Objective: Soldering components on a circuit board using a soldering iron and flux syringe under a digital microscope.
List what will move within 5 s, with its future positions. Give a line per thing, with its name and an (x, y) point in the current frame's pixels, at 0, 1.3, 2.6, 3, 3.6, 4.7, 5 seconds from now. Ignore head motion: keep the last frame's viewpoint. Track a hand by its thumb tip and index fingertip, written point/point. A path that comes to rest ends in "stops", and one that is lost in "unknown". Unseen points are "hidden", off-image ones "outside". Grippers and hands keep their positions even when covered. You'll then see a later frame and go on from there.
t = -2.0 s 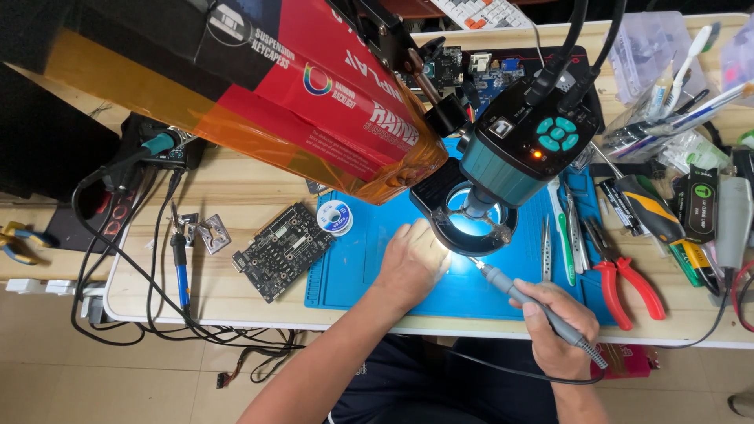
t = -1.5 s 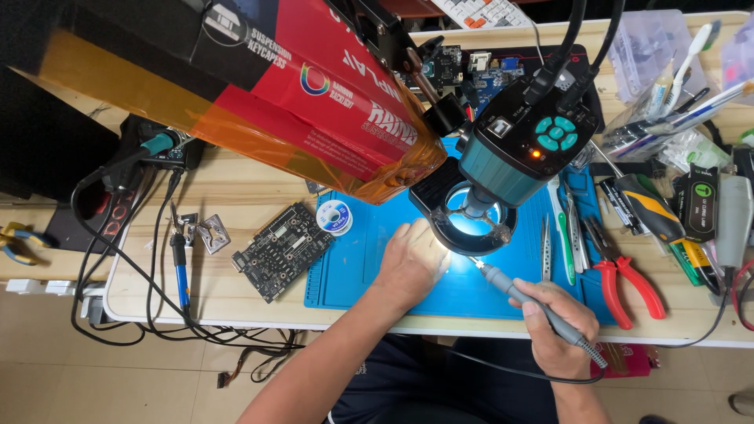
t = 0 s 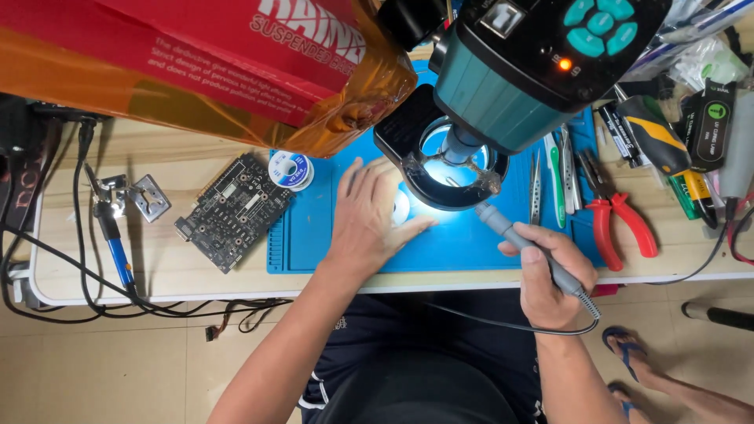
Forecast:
grey soldering iron: (530, 247) (534, 241) (450, 247) stops
perforated metal tweezers: (536, 188) (536, 188) (536, 188) (536, 188) (577, 185) (559, 191) (559, 191)
left hand: (434, 216)/(403, 178) (387, 276)/(386, 277) (443, 273)/(449, 276) (445, 273)/(451, 271) (445, 273)/(451, 268) stops
right hand: (532, 245)/(517, 229) (536, 248)/(535, 224) (564, 226)/(592, 191) (519, 228)/(549, 205) (590, 200)/(594, 197) outside outside

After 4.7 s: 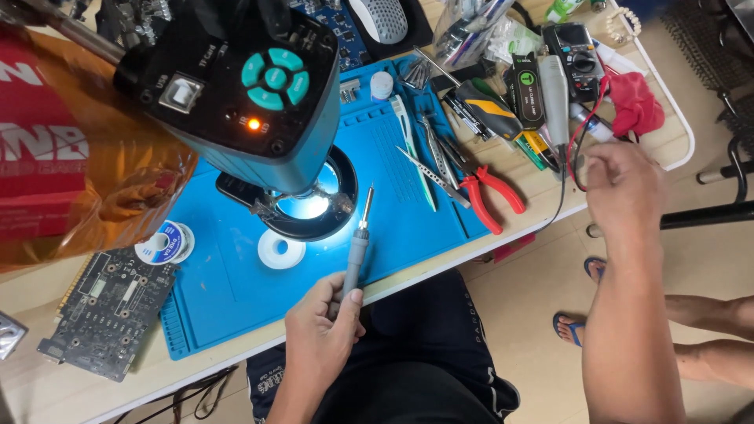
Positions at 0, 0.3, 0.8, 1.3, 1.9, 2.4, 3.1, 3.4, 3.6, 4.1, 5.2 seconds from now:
grey soldering iron: (356, 261) (355, 260) (353, 260) (353, 262) (355, 261) (349, 284) (328, 301) (324, 306) stops
clear flux syringe: hidden hidden hidden hidden (510, 122) (472, 203) (401, 215) (384, 234) (384, 257) (378, 263) (388, 258)
left hand: (355, 292)/(360, 277) (355, 292)/(358, 279) (354, 291)/(358, 277) (355, 291)/(359, 277) (355, 292)/(360, 277) (346, 319)/(352, 301) (318, 334)/(338, 339) (312, 341)/(323, 311) stops
right hand: (599, 162)/(587, 153) (604, 150)/(594, 140) (515, 145)/(521, 125) (511, 143)/(521, 147) (528, 139)/(540, 139) (504, 230)/(517, 230) (406, 266)/(408, 211) (400, 277)/(391, 247) (430, 302)/(410, 267) (433, 304)/(410, 274) (433, 300)/(417, 266)

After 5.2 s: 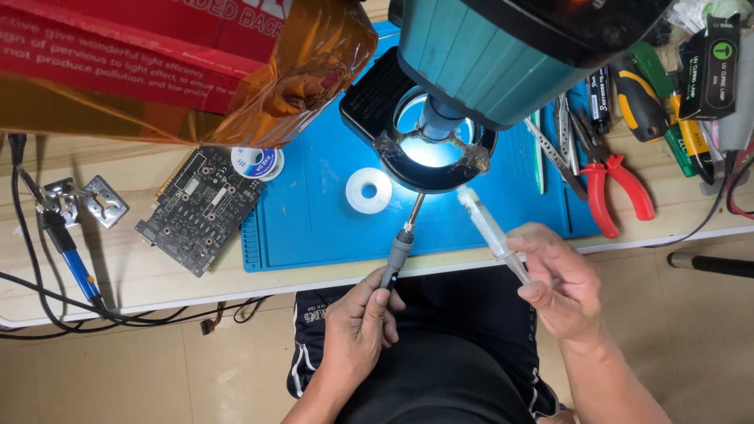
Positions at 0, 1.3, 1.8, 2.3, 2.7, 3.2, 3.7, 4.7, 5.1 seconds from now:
grey soldering iron: (396, 257) (393, 260) (407, 267) (487, 282) (513, 263) (510, 260) stops
small white wick spool: (369, 191) (369, 191) (369, 191) (369, 191) (364, 189) (348, 194) stops
clear flux syringe: (490, 231) (486, 230) (504, 183) stops
left hand: (383, 291)/(395, 266) (380, 290)/(394, 264) (398, 299)/(406, 279) (450, 284)/(439, 254) (366, 202)/(369, 159) (358, 209)/(352, 165) stops
right hand: (526, 288)/(514, 247) (518, 287)/(509, 242) (499, 258)/(507, 235) (466, 285)/(484, 275) (506, 260)/(501, 246) (503, 257)/(502, 248) stops

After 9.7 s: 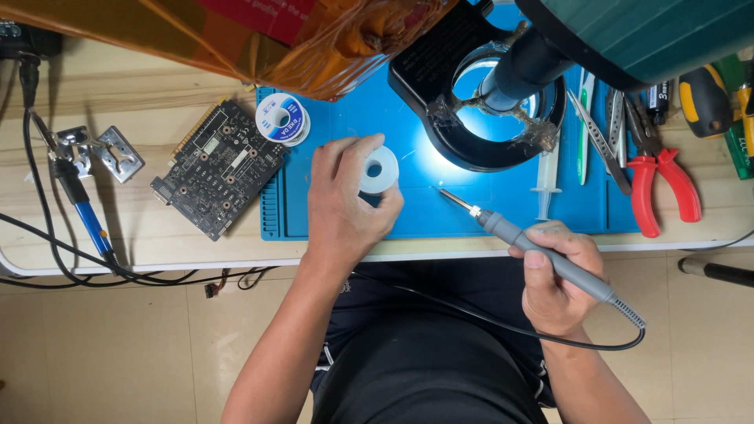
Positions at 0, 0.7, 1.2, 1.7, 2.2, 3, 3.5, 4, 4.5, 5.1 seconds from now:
grey soldering iron: (541, 251) (546, 242) (540, 230) (541, 230) (540, 230) (541, 231) (539, 231) stops
right hand: (534, 247)/(532, 239) (542, 241)/(541, 230) (527, 224)/(529, 209) (530, 224)/(530, 210) (532, 226)/(531, 213) (536, 227)/(535, 217) (531, 228)/(529, 218) (530, 228)/(531, 217) (530, 226)/(530, 215) (524, 225)/(527, 213)

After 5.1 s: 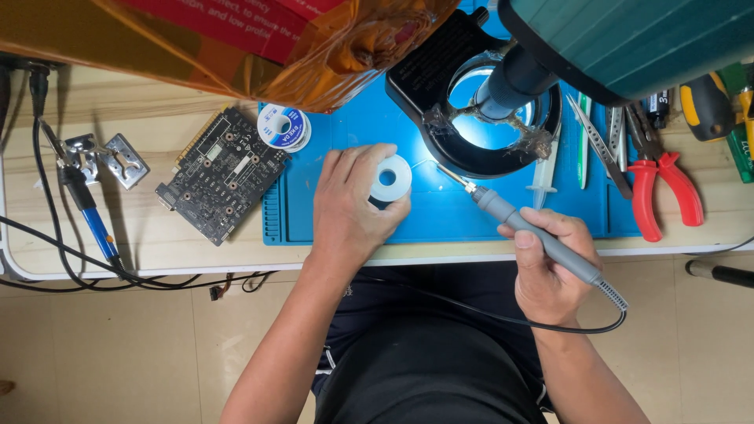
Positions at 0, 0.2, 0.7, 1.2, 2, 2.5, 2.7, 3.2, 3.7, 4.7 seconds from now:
left hand: (399, 188)/(393, 148) (399, 188)/(393, 148) (398, 188)/(403, 145) (396, 188)/(415, 160) (404, 178)/(409, 167) (406, 172)/(406, 171) stops

